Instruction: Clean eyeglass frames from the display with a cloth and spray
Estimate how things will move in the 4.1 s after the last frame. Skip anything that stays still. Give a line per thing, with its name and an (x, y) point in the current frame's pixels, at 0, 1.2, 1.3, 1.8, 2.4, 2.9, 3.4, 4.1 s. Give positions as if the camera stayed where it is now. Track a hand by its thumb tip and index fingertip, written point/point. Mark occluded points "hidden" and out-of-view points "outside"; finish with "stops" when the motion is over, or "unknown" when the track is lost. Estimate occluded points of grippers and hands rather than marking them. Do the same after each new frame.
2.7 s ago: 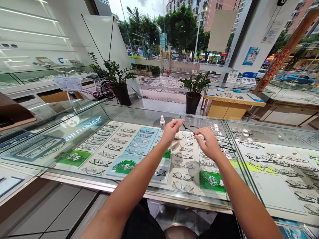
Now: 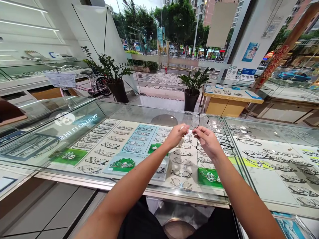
black thin-rimmed eyeglasses: (195, 129) (200, 128) (200, 128) (200, 127) (199, 128) (198, 128) (199, 128) (203, 127)
small white spray bottle: (185, 130) (160, 117) (160, 119) stops
beige cleaning cloth: (174, 140) (174, 140) (174, 140) (174, 140) (179, 138) (177, 142) (180, 133) (199, 135)
left hand: (189, 125)/(186, 134) (164, 122)/(163, 120) (163, 123)/(163, 121) (162, 120)/(152, 112) (177, 133)/(178, 134) (177, 133)/(176, 135) (176, 121)/(174, 124) (191, 126)/(189, 129)
right hand: (196, 130)/(196, 132) (201, 126)/(201, 128) (201, 126)/(201, 128) (201, 126)/(200, 127) (200, 127)/(199, 129) (200, 127)/(199, 129) (201, 126)/(199, 128) (203, 124)/(202, 127)

